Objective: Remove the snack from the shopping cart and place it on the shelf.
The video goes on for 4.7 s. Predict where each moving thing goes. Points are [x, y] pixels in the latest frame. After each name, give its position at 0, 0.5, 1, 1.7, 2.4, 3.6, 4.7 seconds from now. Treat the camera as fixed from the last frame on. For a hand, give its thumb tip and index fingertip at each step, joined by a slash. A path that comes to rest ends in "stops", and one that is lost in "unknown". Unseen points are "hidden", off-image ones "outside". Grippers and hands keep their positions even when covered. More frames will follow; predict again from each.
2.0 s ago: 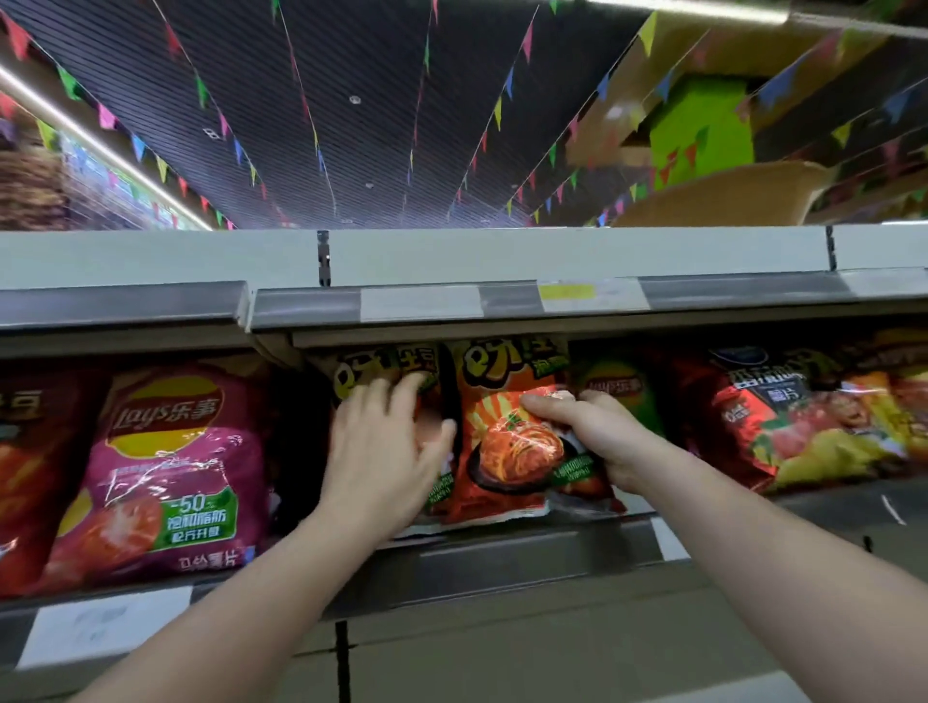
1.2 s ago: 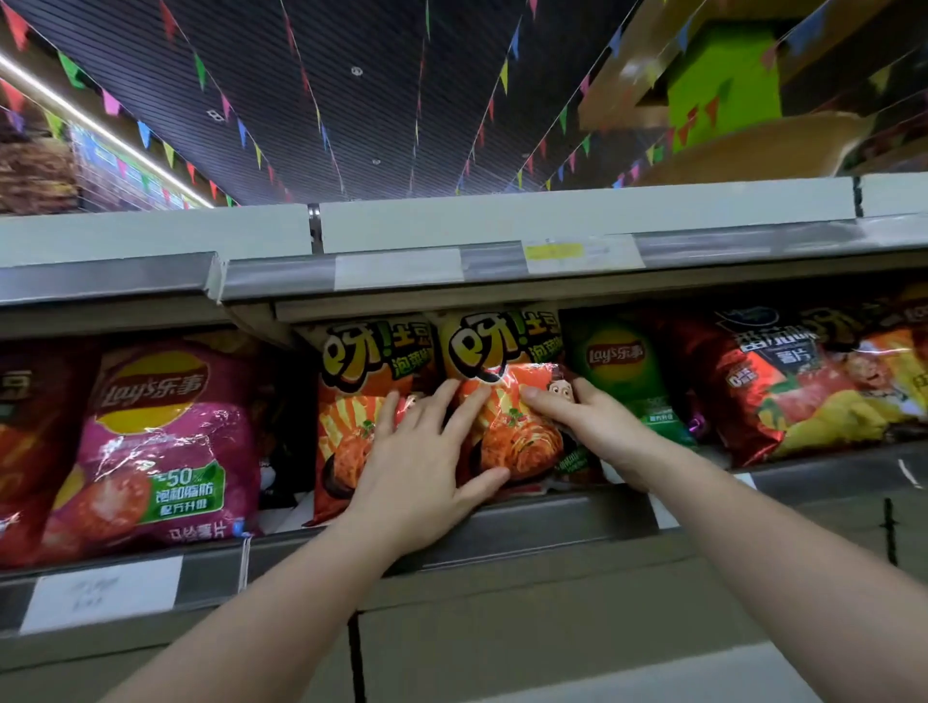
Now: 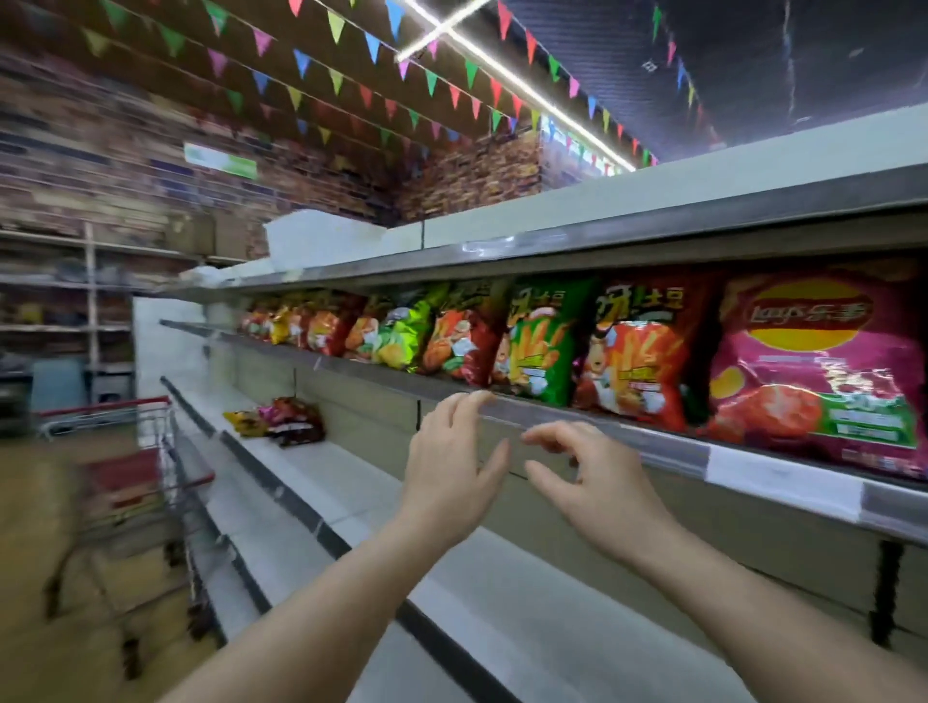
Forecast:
left hand: [510, 428]/[492, 380] [306, 425]/[295, 397] [272, 413]/[252, 398] [215, 400]/[205, 392] [224, 398]/[218, 396] [248, 407]/[238, 424] [250, 418]/[251, 419]
right hand: [521, 453]/[509, 427] [331, 441]/[330, 429] [307, 419]/[306, 412] [240, 405]/[241, 401] [244, 406]/[247, 404] [245, 416]/[252, 423] [265, 443]/[281, 432]

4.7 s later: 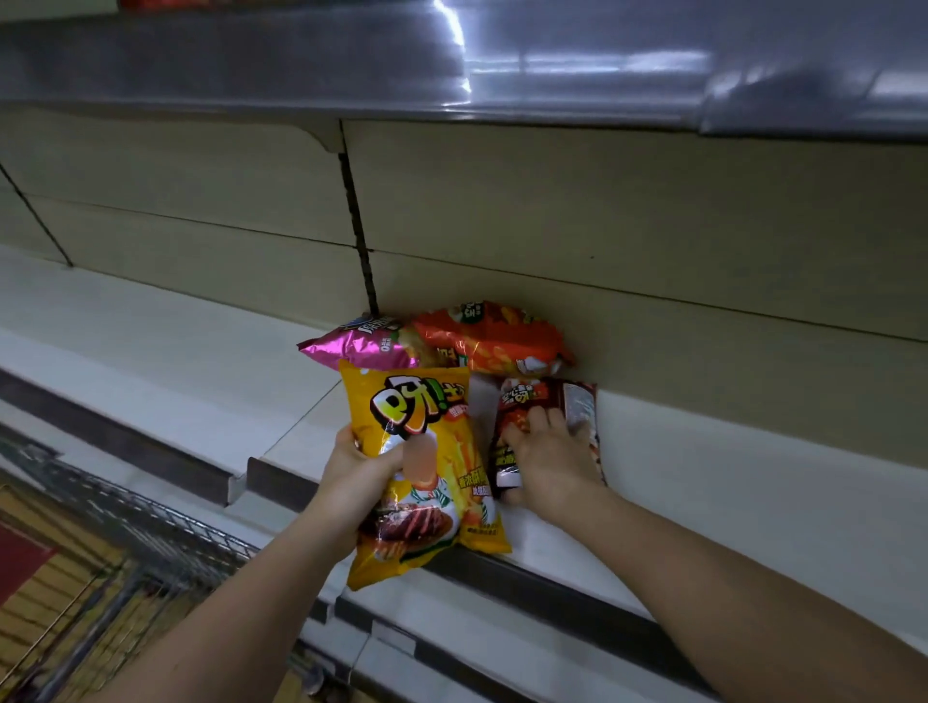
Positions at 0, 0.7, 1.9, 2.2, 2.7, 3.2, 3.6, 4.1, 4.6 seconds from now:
yellow potato snack bag: [420, 467] [526, 435] [569, 451] [578, 462] [579, 454] [632, 464] [884, 615] hidden hidden
dark brown potato snack bag: [548, 432] [685, 416] [697, 520] [702, 518] [706, 472] [834, 533] outside hidden hidden
left hand: [430, 444]/[389, 423] [542, 410]/[501, 370] [597, 425]/[556, 393] [611, 439]/[569, 399] [618, 434]/[559, 385] [675, 459]/[614, 364] outside/[869, 432] unknown
right hand: [504, 489]/[504, 429] [692, 362]/[695, 372] [773, 470]/[776, 525] [690, 442]/[713, 464] [701, 429]/[729, 437] [856, 491]/outside outside unknown

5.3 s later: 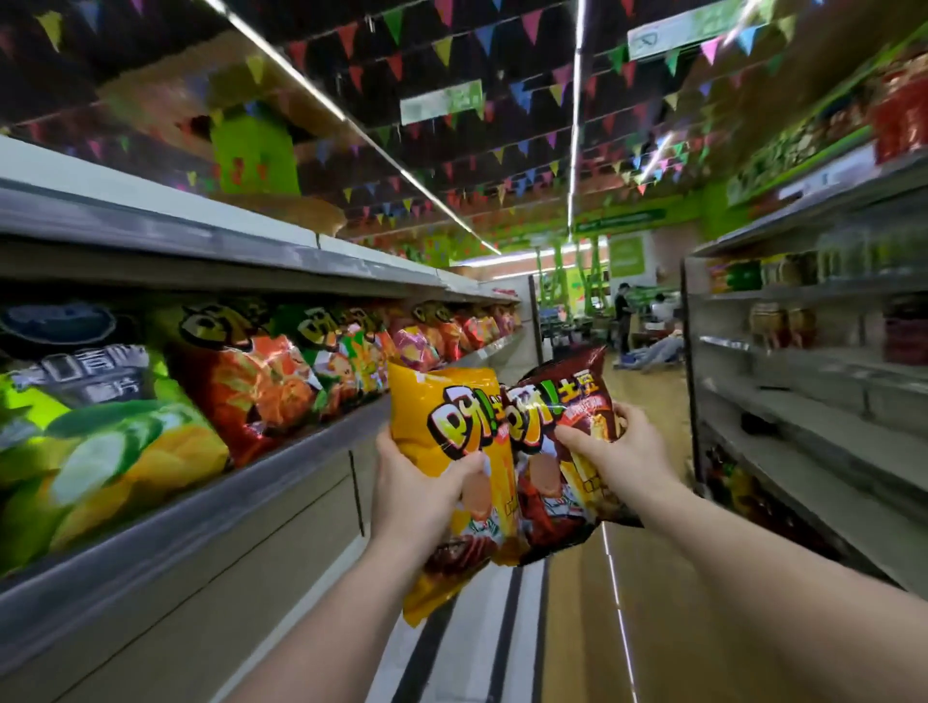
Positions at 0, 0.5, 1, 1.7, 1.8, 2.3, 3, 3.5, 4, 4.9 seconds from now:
yellow potato snack bag: [457, 478] [507, 413] [530, 370] [542, 349] [542, 350] [553, 341] [540, 333] [540, 329] [534, 322] [522, 321]
dark brown potato snack bag: [563, 452] [573, 400] [571, 363] [572, 343] [571, 343] [574, 337] [560, 327] [550, 324] [537, 319] [510, 318]
left hand: [483, 447]/[403, 411] [523, 392]/[480, 374] [540, 357]/[509, 346] [549, 338]/[526, 333] [548, 340]/[526, 333] [557, 333]/[536, 327] [543, 324]/[524, 321] [545, 321]/[523, 321] [537, 316]/[524, 313] [524, 312]/[509, 311]
right hand: [552, 429]/[596, 405] [567, 383]/[597, 369] [566, 353]/[582, 348] [567, 337]/[580, 332] [567, 337]/[579, 332] [571, 330]/[578, 329] [560, 320]/[566, 318] [550, 318]/[551, 318] [536, 313]/[533, 315] [509, 310]/[504, 314]

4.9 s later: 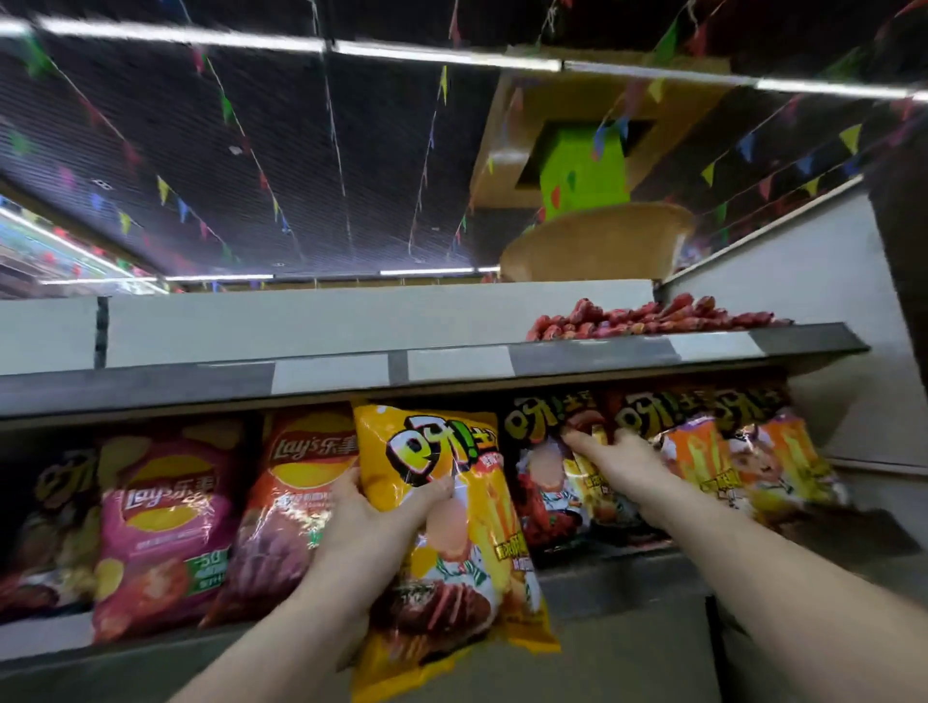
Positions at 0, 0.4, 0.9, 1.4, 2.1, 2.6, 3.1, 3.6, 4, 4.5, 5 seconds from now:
yellow potato snack bag: [447, 539] [464, 506] [469, 494] [469, 491] [465, 484] [465, 484] [465, 484] [465, 484] [465, 484] hidden hidden
left hand: [464, 472]/[377, 449] [456, 432]/[386, 433] [454, 443]/[416, 399] [477, 469]/[459, 453] [512, 492]/[464, 431] [457, 561]/[402, 486] outside/[143, 689] outside unknown
right hand: [562, 423]/[598, 434] [573, 431]/[613, 427] [572, 449]/[607, 437] [572, 461]/[586, 415] [581, 479]/[596, 426] [632, 538]/[631, 468] outside/[650, 646] outside outside unknown

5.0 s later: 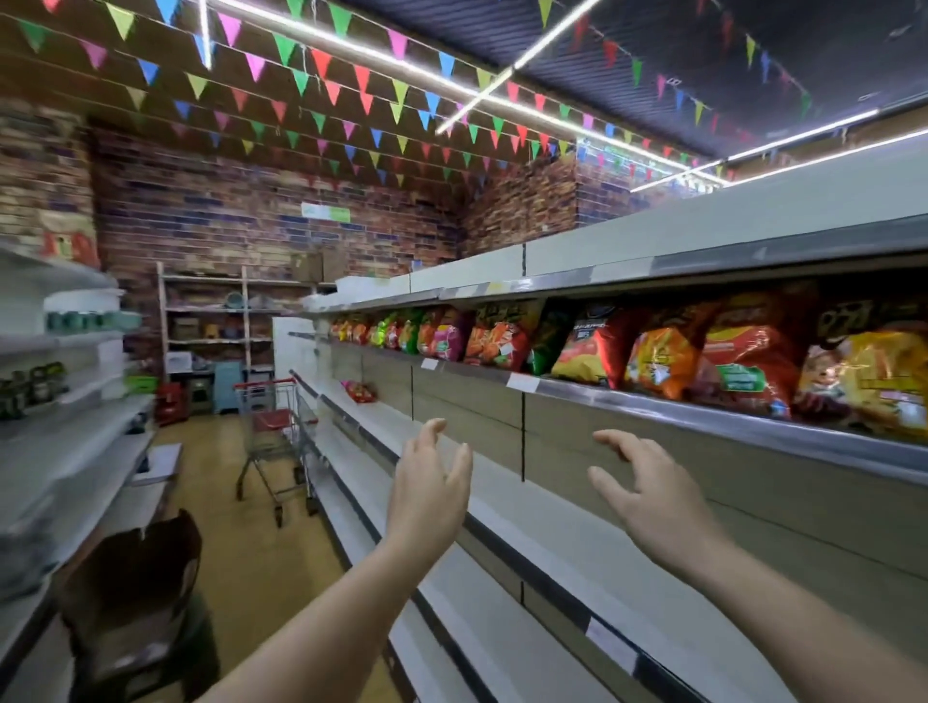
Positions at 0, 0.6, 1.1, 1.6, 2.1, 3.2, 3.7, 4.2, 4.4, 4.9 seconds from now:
left hand: [464, 436]/[443, 406] [407, 412]/[390, 400] [335, 411]/[323, 403] [311, 399]/[303, 395] [301, 388]/[293, 385] [316, 377]/[314, 376] [332, 377]/[334, 376] [342, 384]/[346, 383] stops
right hand: [587, 457]/[586, 420] [460, 417]/[459, 401] [372, 410]/[372, 402] [338, 397]/[339, 391] [320, 386]/[320, 383] [330, 383]/[334, 381] [346, 385]/[347, 385] [353, 394]/[363, 389] [353, 398]/[363, 389] [355, 390]/[362, 384]

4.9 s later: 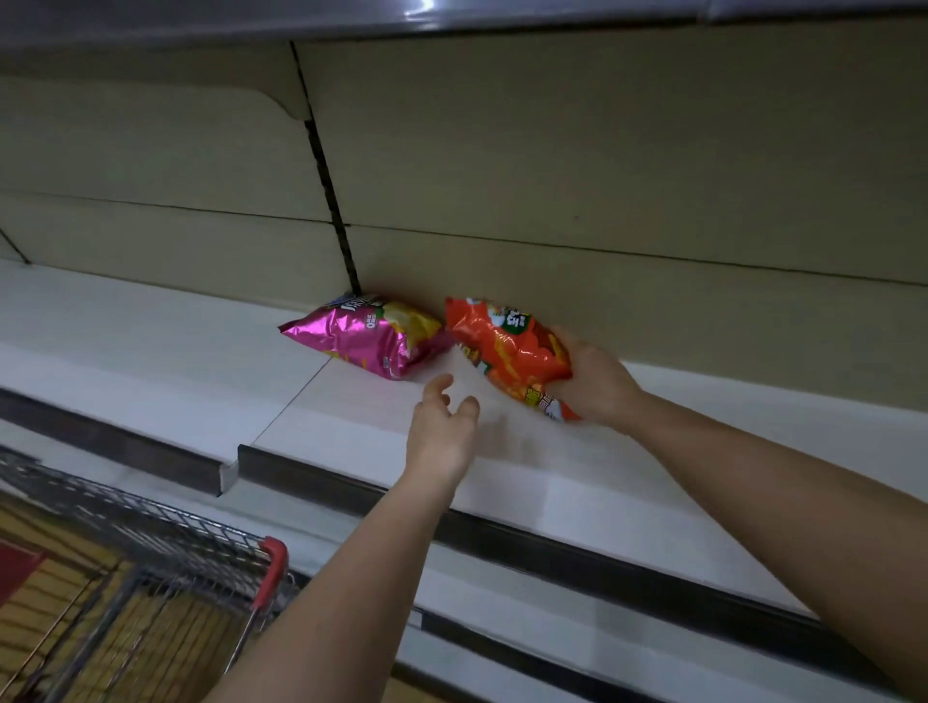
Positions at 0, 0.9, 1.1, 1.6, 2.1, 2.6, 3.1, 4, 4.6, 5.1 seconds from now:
red tomato potato snack bag: [510, 357] [393, 363] [295, 376] [269, 363] [295, 365] [292, 370] [300, 378] [454, 374] hidden hidden
shiny pink chip bag: [367, 335] [367, 335] [367, 335] [360, 337] [389, 348] [390, 367] [390, 372] [608, 440] hidden hidden
left hand: [468, 392]/[449, 368] [413, 357]/[377, 342] [298, 356]/[261, 358] [220, 343]/[202, 332] [255, 341]/[239, 332] [254, 346]/[237, 338] [263, 357]/[248, 346] [428, 420]/[383, 343] unknown
right hand: [545, 380]/[535, 324] [469, 377]/[446, 370] [421, 372]/[408, 358] [345, 346]/[364, 297] [390, 331]/[392, 329] [346, 325]/[379, 327] [365, 355]/[376, 363] [559, 461]/[646, 389] unknown

